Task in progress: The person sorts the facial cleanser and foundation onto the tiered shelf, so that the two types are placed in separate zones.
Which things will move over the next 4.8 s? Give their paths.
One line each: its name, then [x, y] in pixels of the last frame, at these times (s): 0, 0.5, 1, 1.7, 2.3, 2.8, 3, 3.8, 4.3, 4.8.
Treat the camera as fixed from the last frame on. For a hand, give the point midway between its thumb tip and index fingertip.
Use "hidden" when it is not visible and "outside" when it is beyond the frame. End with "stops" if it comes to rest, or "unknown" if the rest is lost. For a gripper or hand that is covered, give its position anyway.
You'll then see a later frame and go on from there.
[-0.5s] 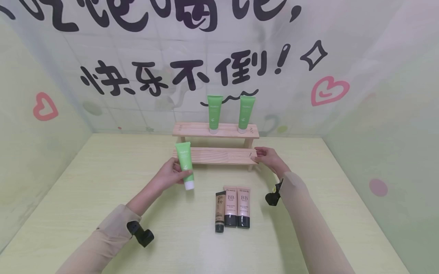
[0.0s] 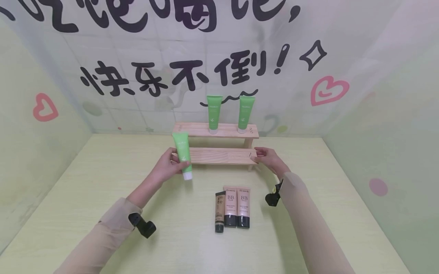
green facial cleanser tube: [184, 156] [184, 142] [184, 129] [183, 113] stops
left hand: [185, 159] [184, 144] [184, 130] [183, 114] [186, 115] [183, 119] [181, 123] [197, 165] [207, 188] [215, 199]

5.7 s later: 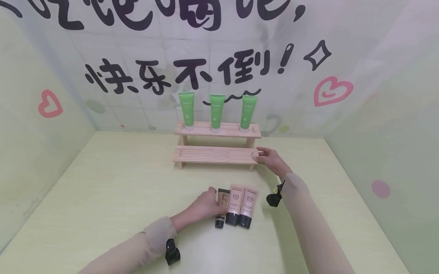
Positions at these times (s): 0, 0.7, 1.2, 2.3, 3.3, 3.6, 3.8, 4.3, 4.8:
slim brown foundation tube: [222, 208] [220, 195] [222, 183] [230, 156] [245, 145] stops
left hand: [221, 204] [221, 197] [223, 184] [233, 158] [247, 145] [248, 145] [249, 145] [242, 147] [231, 162]

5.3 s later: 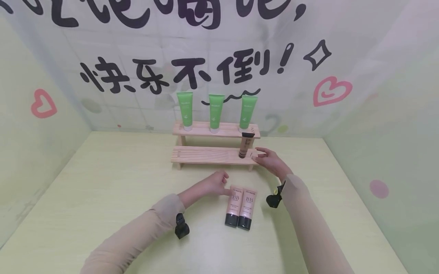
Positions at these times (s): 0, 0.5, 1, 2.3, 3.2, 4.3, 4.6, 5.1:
pink BB cream tube: [234, 205] [234, 206] [235, 204] [227, 180] [215, 149] [215, 143] stops
left hand: [232, 186] [238, 192] [239, 203] [230, 178] [217, 147] [211, 144] [206, 148] [218, 163]

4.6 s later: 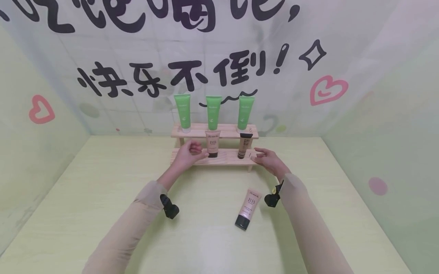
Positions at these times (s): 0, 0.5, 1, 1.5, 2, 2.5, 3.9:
pink BB cream tube: [248, 209] [248, 209] [248, 209] [248, 209] [248, 209] [249, 209] [193, 149]
left hand: [204, 150] [216, 165] [237, 183] [251, 195] [252, 206] [251, 209] [193, 148]

